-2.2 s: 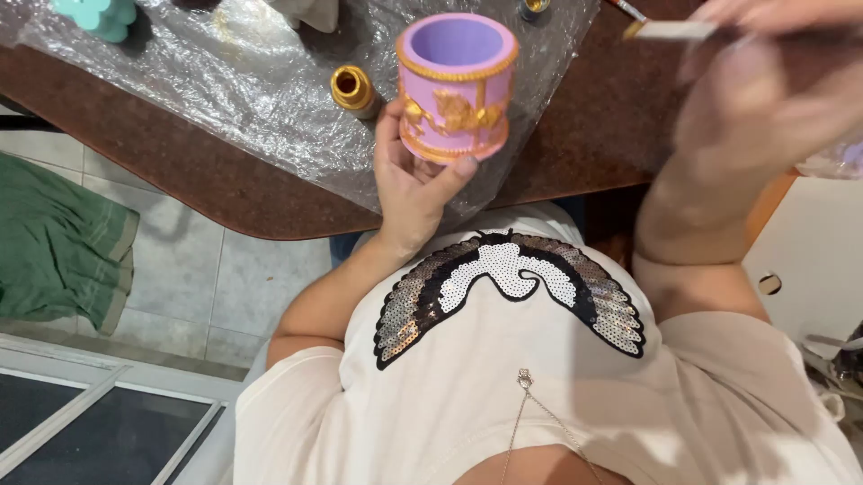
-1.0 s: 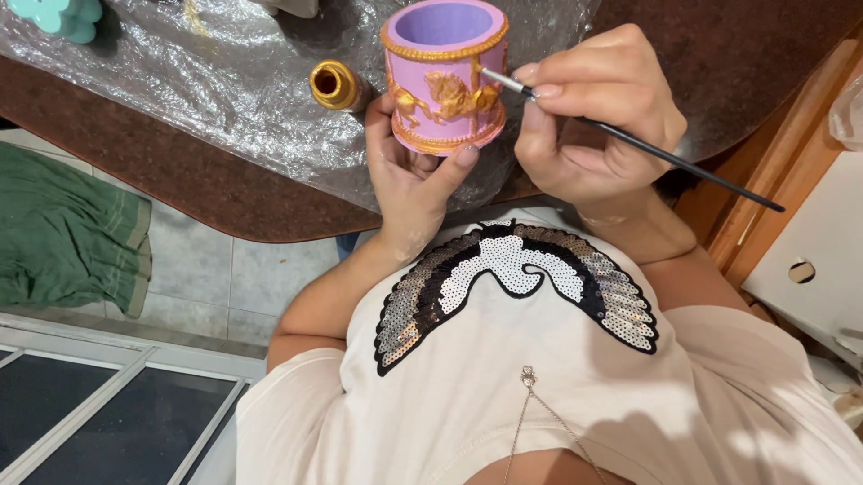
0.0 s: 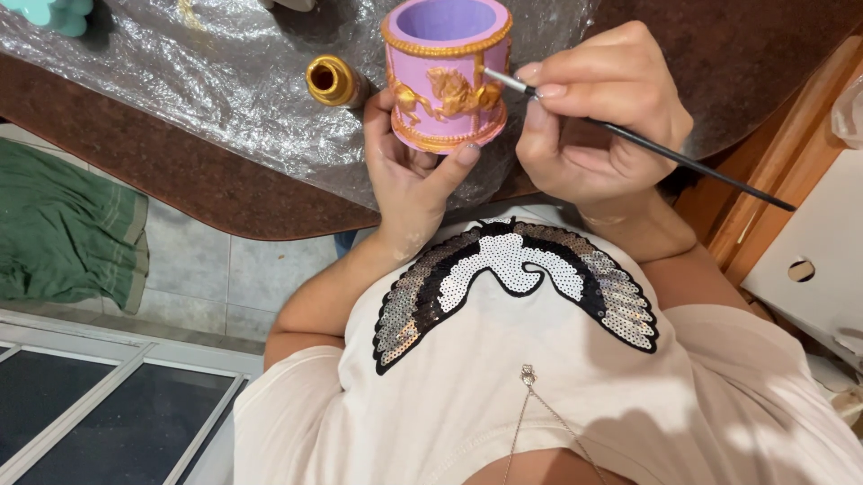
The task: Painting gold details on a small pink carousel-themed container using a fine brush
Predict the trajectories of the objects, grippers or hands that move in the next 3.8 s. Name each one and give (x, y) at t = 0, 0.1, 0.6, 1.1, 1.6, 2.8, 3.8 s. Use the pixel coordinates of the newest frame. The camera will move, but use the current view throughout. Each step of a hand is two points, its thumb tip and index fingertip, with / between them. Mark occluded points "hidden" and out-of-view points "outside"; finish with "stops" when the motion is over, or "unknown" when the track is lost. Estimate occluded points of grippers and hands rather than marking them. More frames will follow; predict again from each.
pink and gold carousel container: (448, 74) (446, 76) (448, 78) (455, 83) (457, 122) (438, 127) (439, 128)
fine black-handled paintbrush: (636, 139) (636, 143) (643, 145) (677, 136) (720, 102) (611, 188) (612, 193)
left hand: (469, 152)/(400, 98) (468, 151)/(399, 97) (469, 154)/(400, 100) (475, 159)/(404, 102) (472, 187)/(410, 124) (469, 187)/(389, 130) (471, 191)/(391, 130)
right hand: (536, 91)/(548, 100) (528, 92)/(545, 104) (532, 96)/(548, 109) (572, 93)/(584, 103) (608, 79)/(625, 89) (516, 141)/(540, 149) (517, 148)/(539, 157)

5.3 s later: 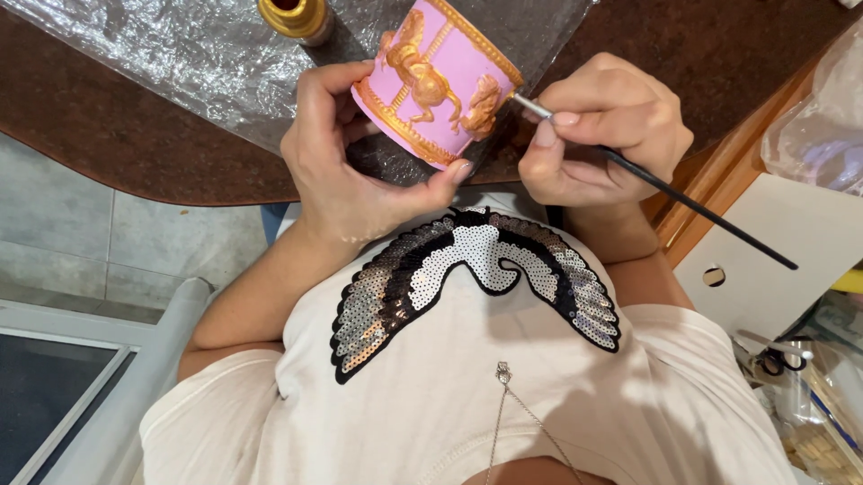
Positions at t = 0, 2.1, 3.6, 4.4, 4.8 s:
pink and gold carousel container: (437, 82) (430, 63) (425, 75) stops
fine black-handled paintbrush: (653, 181) hidden (578, 220) (574, 228) (578, 230)
left hand: (465, 161)/(370, 70) (441, 158)/(367, 77) (450, 168)/(360, 78) (451, 172)/(360, 78) (450, 175)/(363, 79)
right hand: (540, 112)/(571, 126) outside (499, 166)/(523, 176) (490, 173)/(519, 190) (492, 185)/(517, 189)

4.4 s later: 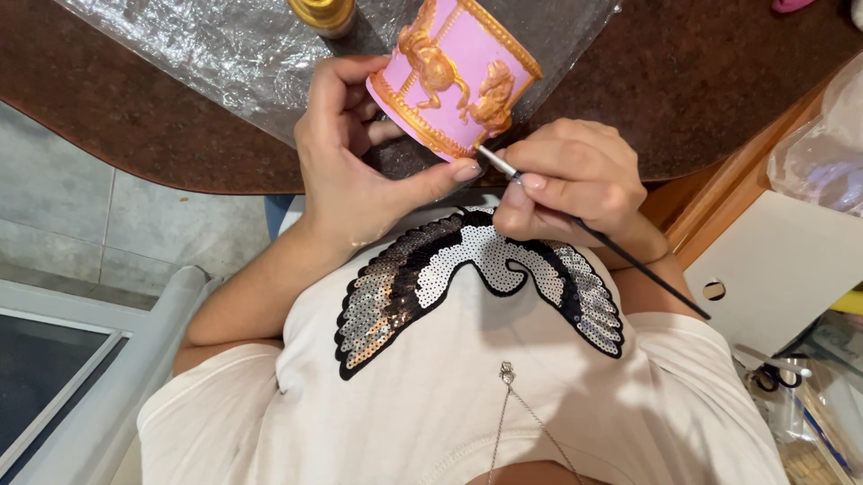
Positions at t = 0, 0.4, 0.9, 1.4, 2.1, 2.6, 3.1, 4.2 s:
fine black-handled paintbrush: (591, 230) (595, 233) (595, 236) (598, 230) (752, 201) (822, 93) outside (706, 187)
right hand: (511, 172)/(538, 190) (512, 184)/(538, 189) (506, 192)/(538, 190) (521, 180)/(556, 186) (688, 125)/(712, 139) unknown

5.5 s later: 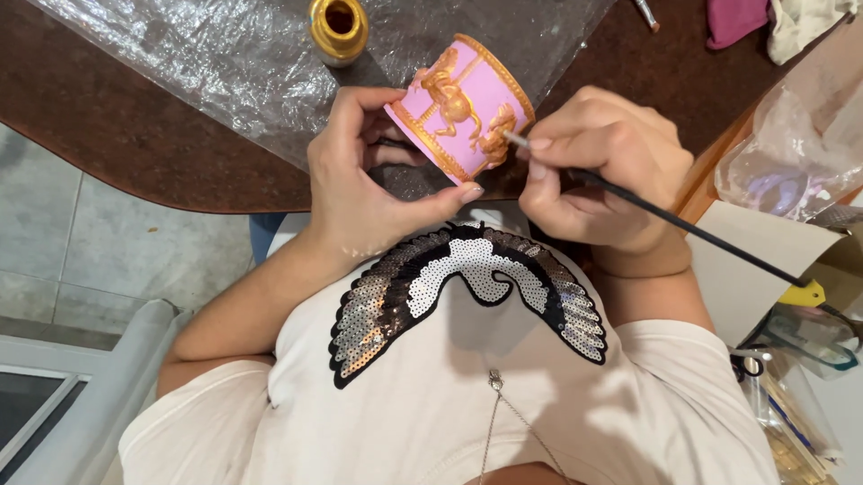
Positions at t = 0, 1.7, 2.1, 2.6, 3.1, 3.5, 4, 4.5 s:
fine black-handled paintbrush: (654, 209) hidden (708, 209) (688, 207) (685, 204) (685, 200) (683, 200) (664, 218)

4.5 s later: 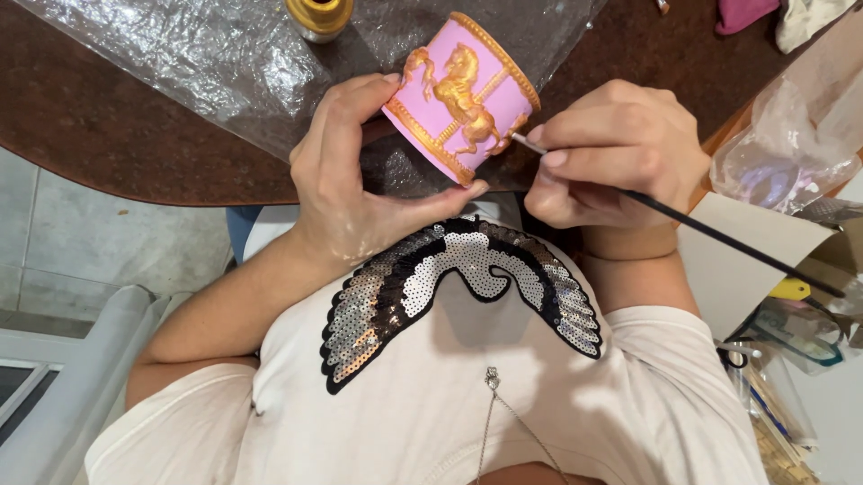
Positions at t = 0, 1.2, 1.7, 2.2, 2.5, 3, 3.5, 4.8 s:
fine black-handled paintbrush: (674, 214) hidden hidden (794, 23) (684, 222) (671, 214) (659, 215) (693, 205)
left hand: (483, 184)/(389, 88) (464, 183)/(399, 71) (466, 183)/(398, 72) (460, 179)/(386, 67) (461, 180)/(384, 69) (463, 183)/(384, 72) (464, 186)/(385, 75) (467, 190)/(383, 77)

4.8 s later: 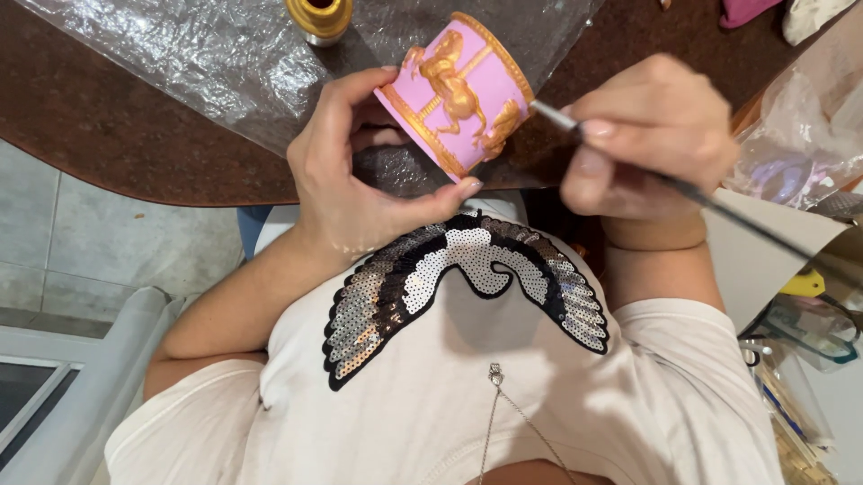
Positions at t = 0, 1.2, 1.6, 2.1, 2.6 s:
fine black-handled paintbrush: (694, 194) (634, 228) (634, 231) (627, 235) (625, 237)
left hand: (473, 184)/(389, 76) (483, 185)/(382, 93) stops
right hand: (588, 148)/(592, 127) (558, 180)/(572, 176) (555, 184)/(565, 179) (555, 189)/(560, 183) (548, 197)/(556, 187)

